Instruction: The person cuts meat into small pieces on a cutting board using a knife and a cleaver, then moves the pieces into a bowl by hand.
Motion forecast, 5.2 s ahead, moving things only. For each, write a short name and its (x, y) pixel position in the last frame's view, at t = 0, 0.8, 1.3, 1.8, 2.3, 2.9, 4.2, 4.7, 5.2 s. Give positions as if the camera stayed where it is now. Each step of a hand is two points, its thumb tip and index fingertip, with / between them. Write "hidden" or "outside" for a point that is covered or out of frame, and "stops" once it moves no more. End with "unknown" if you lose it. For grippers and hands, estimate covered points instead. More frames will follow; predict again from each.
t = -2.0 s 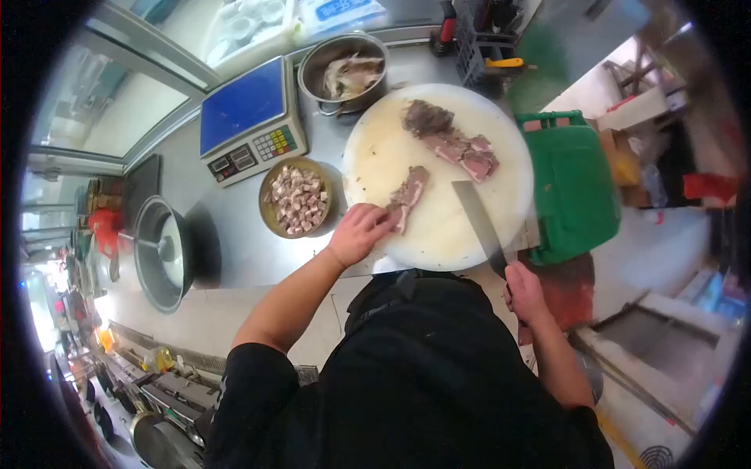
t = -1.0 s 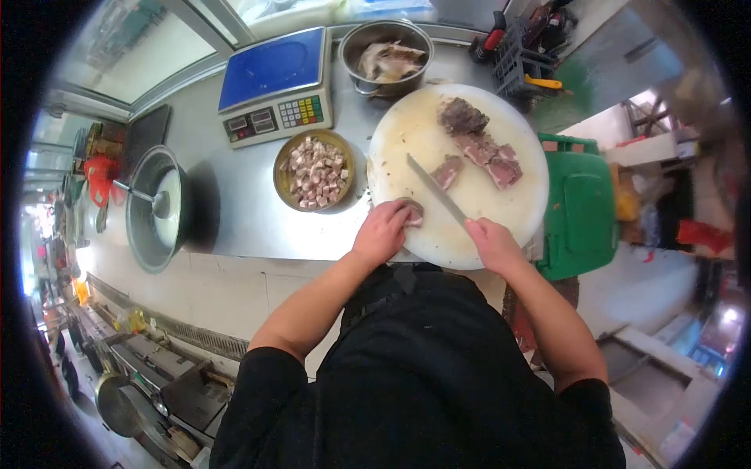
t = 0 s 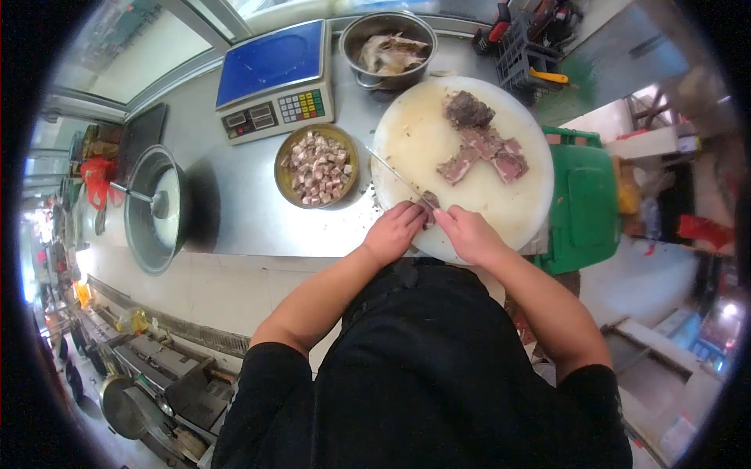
steel cleaver with black handle: (401, 178) (415, 207) (411, 207) (391, 195) (462, 191) (451, 209) (418, 203) (418, 212) (392, 192)
left hand: (414, 230)/(424, 214) (417, 233)/(429, 219) (413, 236)/(425, 222) (410, 238)/(419, 226) (419, 230)/(441, 198) (431, 235)/(428, 209) (424, 233)/(422, 211) (421, 231)/(419, 217) (418, 231)/(414, 220)
right hand: (436, 212)/(450, 225) (447, 238)/(464, 250) (445, 240)/(459, 253) (423, 229)/(440, 238) (484, 237)/(484, 249) (480, 244)/(485, 259) (447, 238)/(459, 251) (452, 248)/(462, 261) (419, 236)/(437, 240)

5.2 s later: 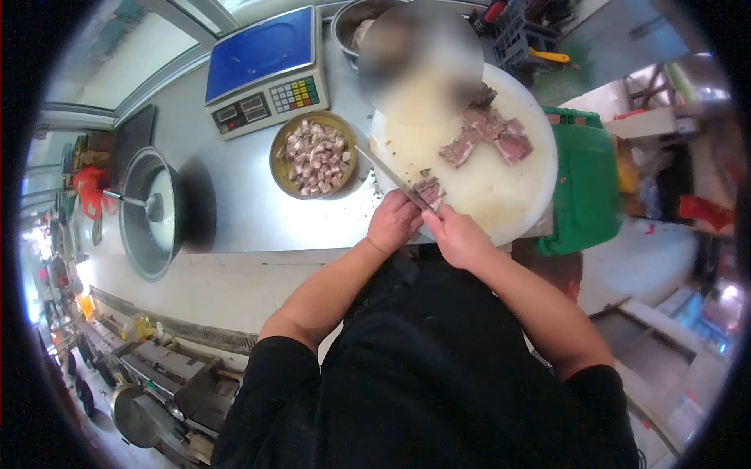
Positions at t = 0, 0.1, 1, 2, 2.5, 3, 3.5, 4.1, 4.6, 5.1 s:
steel cleaver with black handle: (394, 178) (393, 176) (400, 180) (523, 204) (473, 201) (448, 201) (434, 190) (468, 172) (462, 199) (438, 181)
strip of cooked meat: (459, 150) (459, 150) (459, 150) (475, 146) (447, 193) (443, 189) (441, 188) (446, 197) (451, 186) (446, 182)
left hand: (423, 217)/(419, 206) (421, 217)/(418, 206) (370, 151)/(353, 129) (464, 160)/(458, 144) (425, 220)/(442, 199) (431, 212)/(438, 197) (429, 210)/(439, 196) (440, 204)/(447, 177) (449, 202)/(450, 189) (445, 200)/(450, 180)
right hand: (425, 222)/(443, 225) (429, 212)/(443, 222) (430, 181)/(446, 228) (540, 252)/(532, 266) (511, 239)/(509, 249) (488, 233)/(499, 245) (474, 219)/(485, 231) (499, 215)/(497, 228) (496, 235)/(503, 248) (468, 217)/(482, 225)

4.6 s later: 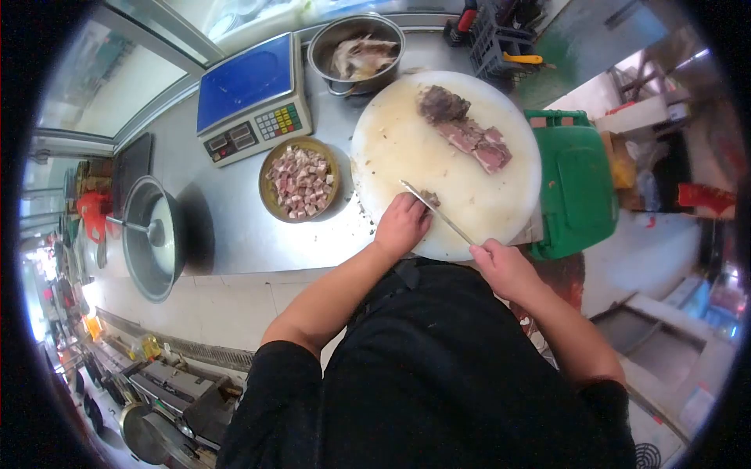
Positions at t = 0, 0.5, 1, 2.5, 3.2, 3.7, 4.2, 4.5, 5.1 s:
steel cleaver with black handle: (439, 213) (414, 197) (428, 208) (496, 208) (492, 208) stops
strip of cooked meat: (427, 202) (422, 198) (425, 203) hidden hidden (410, 211) stops
small gristly scrap of meat: hidden hidden hidden (481, 195) (486, 210) (483, 216) (484, 218) stops
left hand: (429, 217)/(429, 204) (425, 215)/(429, 195) (425, 216)/(424, 205) (472, 196)/(487, 184) (486, 227)/(499, 195) (481, 231)/(500, 203) (482, 229)/(500, 208) (476, 227)/(497, 209) (480, 232)/(488, 211)
right hand: (473, 247)/(484, 258) (445, 230)/(462, 237) (464, 241)/(475, 253) (514, 249)/(507, 262) (510, 246)/(506, 257) stops

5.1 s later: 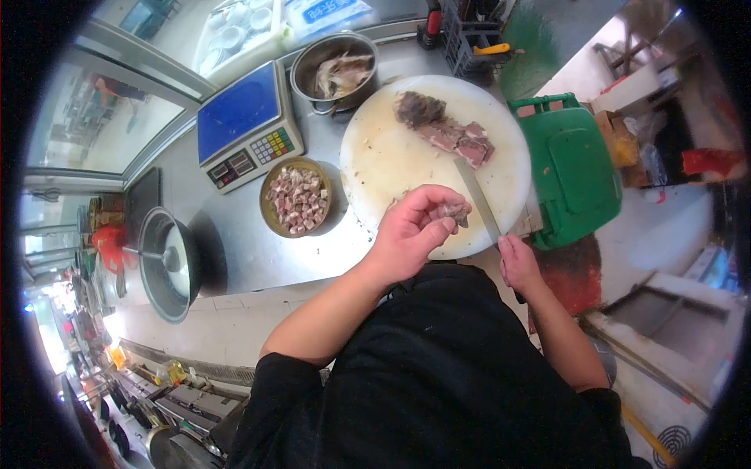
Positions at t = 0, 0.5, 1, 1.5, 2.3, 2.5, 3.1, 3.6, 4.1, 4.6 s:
steel cleaver with black handle: (479, 200) (478, 201) (474, 201) (462, 222) (448, 204) (445, 198) (454, 204) stops
small gristly scrap of meat: (452, 215) (447, 219) (442, 207) (442, 208) (440, 210) (438, 208) (429, 208) (429, 210) (428, 211) (422, 212)
left hand: (451, 224)/(456, 202) (447, 217)/(450, 205) (441, 210)/(435, 203) (443, 208)/(438, 210) (442, 206)/(435, 212) (444, 208)/(434, 205) (436, 211)/(433, 207) (436, 211)/(437, 208) (438, 212)/(436, 210) (426, 211)/(422, 212)
right hand: (500, 240)/(498, 248) (499, 242)/(498, 246) (499, 241)/(498, 248) (492, 260)/(498, 269) (478, 236)/(486, 253) (473, 232)/(483, 248) (482, 236)/(487, 251) (482, 235)/(486, 253) (481, 236)/(486, 253) (482, 243)/(485, 253)

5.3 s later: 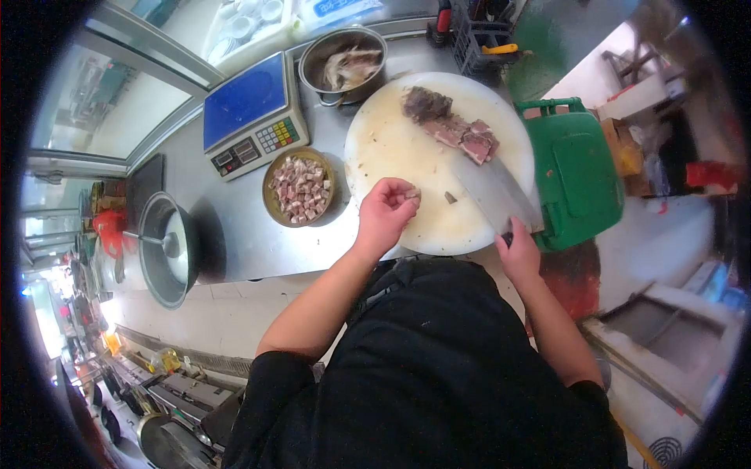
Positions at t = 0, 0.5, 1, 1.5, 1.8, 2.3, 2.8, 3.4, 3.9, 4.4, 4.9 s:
small gristly scrap of meat: (411, 195) (442, 231) (453, 246) (460, 248) (459, 248) (465, 249) (458, 240) (461, 254) (463, 244) (454, 242) (453, 251)
left hand: (414, 200)/(408, 191) (445, 238)/(444, 223) (442, 252)/(442, 236) (450, 254)/(453, 238) (456, 259)/(456, 244) (458, 253)/(461, 247) (459, 250)/(464, 245) (451, 257)/(455, 251) (445, 251)/(455, 247) (446, 243)/(456, 237) (449, 254)/(445, 263)
right hand: (499, 238)/(517, 217) (456, 249)/(456, 225) (454, 256)/(458, 237) (464, 256)/(466, 237) (470, 252)/(468, 241) (473, 248)/(468, 241) (464, 248)/(470, 237) (451, 259)/(458, 248) (459, 247)/(464, 239) (460, 247)/(456, 234) (459, 267)/(463, 258)

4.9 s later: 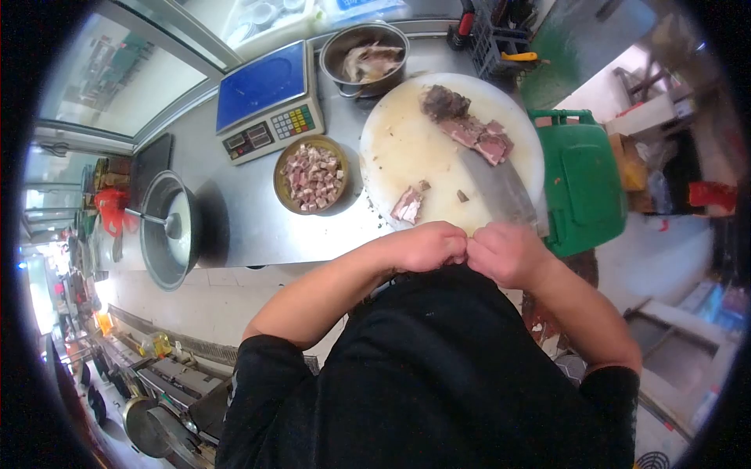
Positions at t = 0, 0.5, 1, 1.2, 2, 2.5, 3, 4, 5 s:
steel cleaver with black handle: (500, 190) (500, 190) (500, 190) (500, 190) (488, 196) (416, 202) (405, 202) (386, 206) (428, 204)
strip of cooked meat: (408, 205) (408, 205) (411, 205) (412, 205) (416, 205) (413, 203) (413, 200) (410, 206) (434, 187)
small gristly scrap of meat: (467, 245) (466, 254) (450, 189) stops
left hand: (463, 248)/(458, 257) (458, 259)/(445, 269) (446, 203)/(444, 190) (444, 192)/(443, 175) (420, 223)/(416, 201) (420, 223)/(417, 200) (419, 225)/(413, 207) (410, 230)/(409, 218) (410, 202)/(410, 191)
right hand: (473, 261)/(478, 252) (474, 263)/(478, 257) (542, 222)/(542, 216) (544, 226)/(544, 219) (512, 254)/(517, 234) (461, 240)/(464, 240) (454, 238)/(455, 238) (439, 231)/(442, 235) (484, 247)/(489, 232)

